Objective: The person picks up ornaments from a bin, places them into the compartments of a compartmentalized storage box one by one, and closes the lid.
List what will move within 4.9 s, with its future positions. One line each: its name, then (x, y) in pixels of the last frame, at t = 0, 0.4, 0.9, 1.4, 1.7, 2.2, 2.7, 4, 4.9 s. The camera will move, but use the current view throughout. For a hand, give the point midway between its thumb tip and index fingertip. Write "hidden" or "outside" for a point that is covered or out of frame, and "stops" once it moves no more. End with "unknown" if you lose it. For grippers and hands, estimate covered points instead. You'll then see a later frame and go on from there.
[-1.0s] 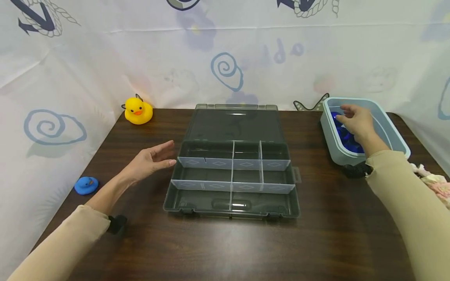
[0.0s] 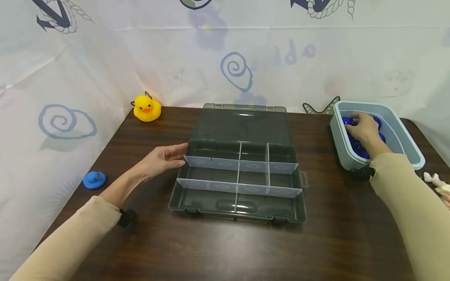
shiny blue ball ornament: (348, 122) (358, 111) (308, 108) (243, 139) (232, 146) (226, 154) stops
shiny blue ball ornament: (376, 123) (376, 123) (376, 123) (376, 123) (376, 123) (376, 123) (376, 123) (361, 126) (353, 103)
right hand: (342, 121) (356, 107) (309, 107) (242, 135) (229, 143) (228, 147) (273, 115) (360, 119) (350, 101)

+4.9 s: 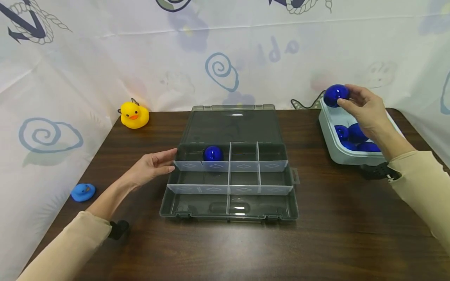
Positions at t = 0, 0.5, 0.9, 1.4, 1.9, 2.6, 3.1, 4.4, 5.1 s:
shiny blue ball ornament: (336, 96) (255, 126) (244, 145) (241, 151) (241, 153) (243, 156) stops
shiny blue ball ornament: (341, 133) (341, 133) (341, 133) (341, 133) (341, 133) (341, 133) (341, 133) (347, 118) (298, 125)
right hand: (333, 94) (257, 123) (241, 143) (237, 150) (236, 154) (303, 110) (338, 123) (344, 114) (297, 121)

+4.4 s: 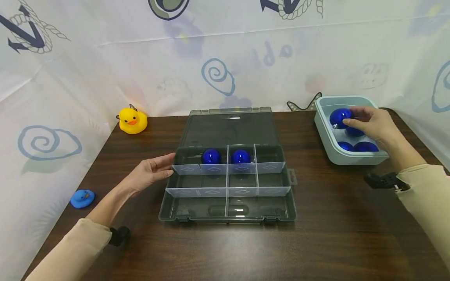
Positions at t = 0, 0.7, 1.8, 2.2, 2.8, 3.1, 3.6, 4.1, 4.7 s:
shiny blue ball ornament: (341, 119) (293, 126) (270, 153) stops
glittery blue ball ornament: (355, 130) (355, 130) (355, 130) (355, 130) (355, 130) (355, 130) (351, 127) (344, 126) (340, 110)
right hand: (339, 115) (293, 122) (268, 154) (270, 153) (341, 107) (354, 113) (350, 119) (339, 122) (338, 107)

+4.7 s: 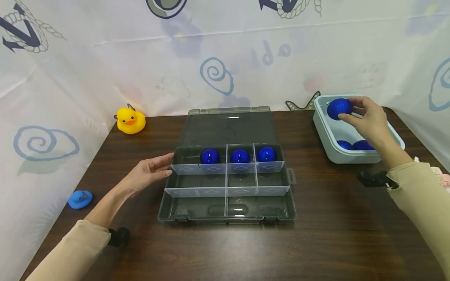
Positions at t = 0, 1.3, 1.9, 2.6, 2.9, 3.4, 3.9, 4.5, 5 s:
glittery blue ball ornament: (340, 109) (218, 167) (213, 174) (205, 179) stops
glittery blue ball ornament: (344, 145) (344, 145) (344, 145) (344, 145) (344, 145) (344, 145) (343, 144) (343, 141) (344, 114)
right hand: (337, 106) (217, 164) (211, 171) (225, 161) (270, 125) (334, 130) (333, 143) (333, 139) (341, 111)

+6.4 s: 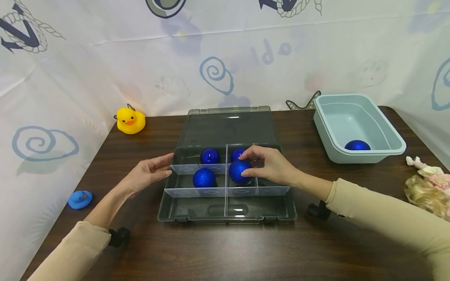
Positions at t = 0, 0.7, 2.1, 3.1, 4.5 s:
matte blue ball ornament: (357, 146) (357, 146) (357, 146) (353, 146) (278, 161)
right hand: (235, 167) (236, 171) (348, 128) (345, 144) (276, 157)

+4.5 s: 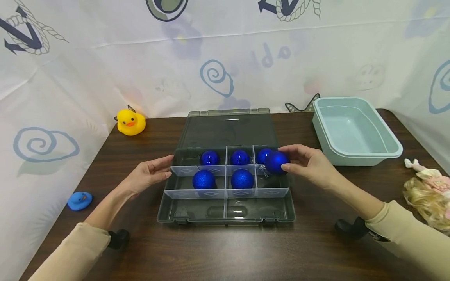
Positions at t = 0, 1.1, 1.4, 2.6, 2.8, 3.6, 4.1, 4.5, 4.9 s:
matte blue ball ornament: (277, 162) (268, 179) stops
gray compartment storage box with hinged lid: (226, 168) (226, 168) (226, 168) (227, 167) (228, 167) (227, 159) (227, 151) (227, 141) (225, 134)
left hand: (167, 166) (167, 166) (167, 165) (176, 132) (177, 131) (171, 122) (169, 117) (168, 113) (165, 116)
right hand: (275, 158) (272, 171) (280, 143) (268, 126) (269, 126) (270, 114) (270, 108) stops

